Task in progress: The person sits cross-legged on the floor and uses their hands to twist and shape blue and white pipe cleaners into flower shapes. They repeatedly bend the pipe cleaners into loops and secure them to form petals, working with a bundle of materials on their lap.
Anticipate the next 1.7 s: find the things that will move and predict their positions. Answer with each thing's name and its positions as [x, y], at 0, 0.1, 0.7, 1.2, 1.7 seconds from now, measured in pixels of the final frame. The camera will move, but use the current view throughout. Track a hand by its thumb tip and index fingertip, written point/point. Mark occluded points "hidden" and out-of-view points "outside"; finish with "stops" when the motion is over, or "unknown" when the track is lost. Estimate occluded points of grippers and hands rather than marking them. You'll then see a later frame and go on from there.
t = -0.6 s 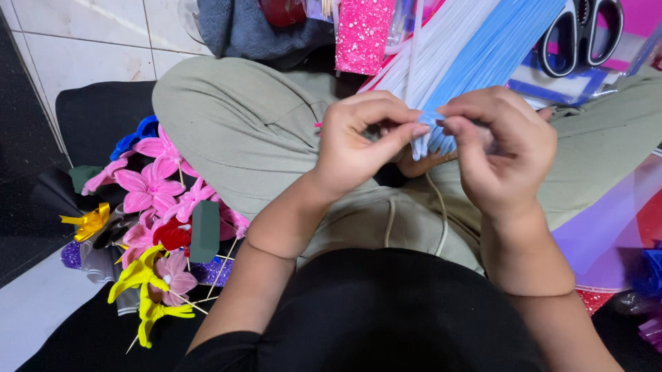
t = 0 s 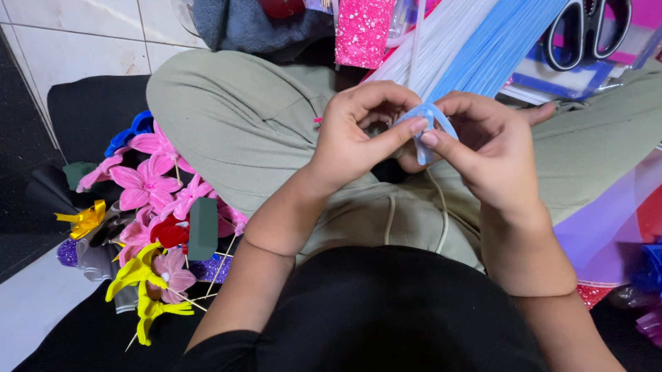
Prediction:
left hand: [425, 123]/[421, 115] [420, 120]/[421, 114] [416, 119]/[420, 108] [409, 111]/[393, 128] [408, 102]/[389, 130]
right hand: [423, 133]/[429, 119] [423, 132]/[428, 124] [422, 130]/[428, 120] [415, 171]/[410, 163] [405, 167]/[405, 167]

